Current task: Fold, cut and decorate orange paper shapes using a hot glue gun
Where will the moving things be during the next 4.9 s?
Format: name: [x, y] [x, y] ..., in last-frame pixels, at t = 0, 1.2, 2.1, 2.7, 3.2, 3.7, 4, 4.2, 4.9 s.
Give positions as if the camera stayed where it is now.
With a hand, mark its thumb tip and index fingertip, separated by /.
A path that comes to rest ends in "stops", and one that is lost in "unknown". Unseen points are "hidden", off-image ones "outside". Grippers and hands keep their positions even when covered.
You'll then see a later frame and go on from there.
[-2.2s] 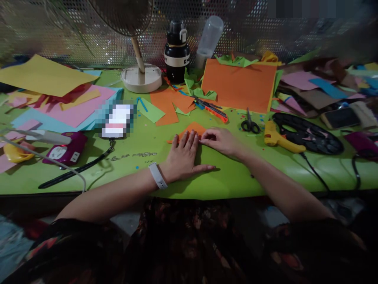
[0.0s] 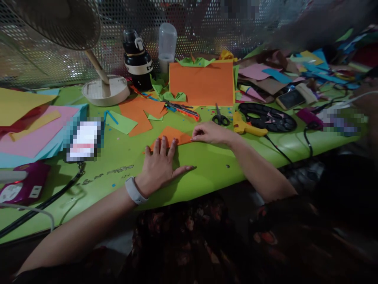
left hand: [192, 169]/[176, 139] [191, 167]/[178, 140] [187, 170]/[164, 142] [176, 174]/[152, 146] [176, 174]/[152, 146] [175, 174]/[153, 145] [173, 171]/[154, 147] [170, 145]/[156, 146] [162, 151]/[148, 159]
right hand: [193, 140]/[194, 141] [179, 159]/[178, 139] [188, 158]/[186, 137] [189, 142]/[193, 130] [167, 151]/[180, 149] [200, 142]/[213, 139] [181, 146]/[194, 144] [179, 148]/[191, 146] [177, 149]/[192, 146]

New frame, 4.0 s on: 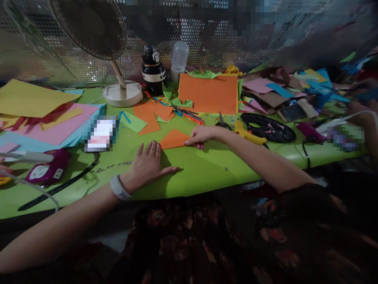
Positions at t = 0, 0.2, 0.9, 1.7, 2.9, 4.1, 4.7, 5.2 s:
left hand: [177, 168]/[161, 145] [176, 144]/[163, 145] [168, 150]/[154, 156] [171, 142]/[166, 141] [170, 148]/[167, 150] [178, 154]/[178, 142] [188, 163]/[179, 140] [188, 163]/[178, 141]
right hand: [185, 147]/[197, 146] [183, 148]/[195, 148] [181, 149]/[195, 148] [183, 148]/[185, 146] [179, 150]/[182, 148] [179, 145]/[183, 146] [178, 145]/[185, 146] [193, 135]/[199, 140]

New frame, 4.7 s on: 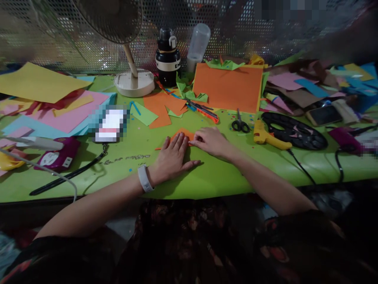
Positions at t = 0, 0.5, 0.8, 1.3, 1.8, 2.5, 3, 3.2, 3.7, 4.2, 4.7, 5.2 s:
left hand: [199, 163]/[190, 137] [199, 163]/[190, 138] [196, 161]/[188, 139] [195, 163]/[186, 139] [187, 168]/[176, 140] [187, 169]/[180, 142] [187, 169]/[179, 142] [187, 169]/[180, 141] [175, 151]/[162, 146] [187, 150]/[171, 156] [181, 153]/[169, 154] [152, 151]/[141, 149]
right hand: [189, 142]/[196, 144] [207, 132]/[212, 138] [186, 155]/[187, 140] [189, 161]/[190, 140] [202, 157]/[203, 137] [183, 148]/[193, 148] [215, 140]/[224, 142] [194, 142]/[204, 144] [184, 148]/[197, 146] [183, 148]/[197, 146] [183, 148]/[197, 147] [187, 146]/[193, 143]

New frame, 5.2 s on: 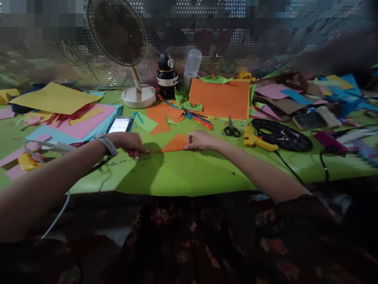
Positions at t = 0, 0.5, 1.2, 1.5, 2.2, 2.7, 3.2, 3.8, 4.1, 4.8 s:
folded orange paper triangle: [178, 144] [182, 124] [175, 137] [177, 137] [181, 132] [183, 130] [184, 132] stops
left hand: [152, 154]/[143, 152] [177, 121]/[174, 135] [179, 128]/[179, 133] [180, 129]/[179, 133] [177, 126]/[175, 129] [181, 131]/[183, 131] [184, 132]/[187, 135] [184, 132]/[186, 138] [184, 132]/[187, 134] [181, 130]/[184, 135]
right hand: [184, 150]/[189, 147] [182, 130]/[187, 133] [182, 154]/[169, 148] [182, 147]/[172, 149] [184, 144]/[174, 146] [183, 135]/[183, 136] stops

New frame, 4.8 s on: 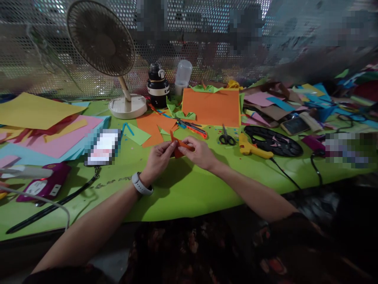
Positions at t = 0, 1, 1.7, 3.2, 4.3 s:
left hand: [177, 144]/[180, 148] [171, 138]/[173, 138] [169, 137]/[173, 139] [179, 145]/[177, 142] [178, 144]/[177, 144]
right hand: [178, 148]/[179, 147] [179, 141]/[180, 137] [181, 140]/[181, 137] [181, 140]/[183, 140] [191, 129]/[190, 133]

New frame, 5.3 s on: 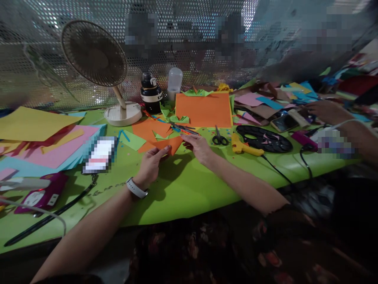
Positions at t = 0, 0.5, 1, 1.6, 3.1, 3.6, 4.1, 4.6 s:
folded orange paper triangle: [171, 144] [163, 146] [163, 147] [167, 144] [168, 143] [168, 144] [171, 136] [170, 142]
left hand: [171, 147]/[169, 148] [173, 149]/[173, 147] [176, 151]/[176, 150] [173, 153]/[171, 155] [173, 152]/[173, 153] [173, 154]/[173, 154] [163, 144]/[167, 147] [166, 145]/[165, 147]
right hand: [180, 135]/[182, 139] [174, 142]/[179, 147] [175, 141]/[180, 148] [177, 139]/[181, 143] [183, 133]/[190, 137] [172, 146]/[176, 148] [176, 142]/[178, 144] [179, 148]/[172, 131]

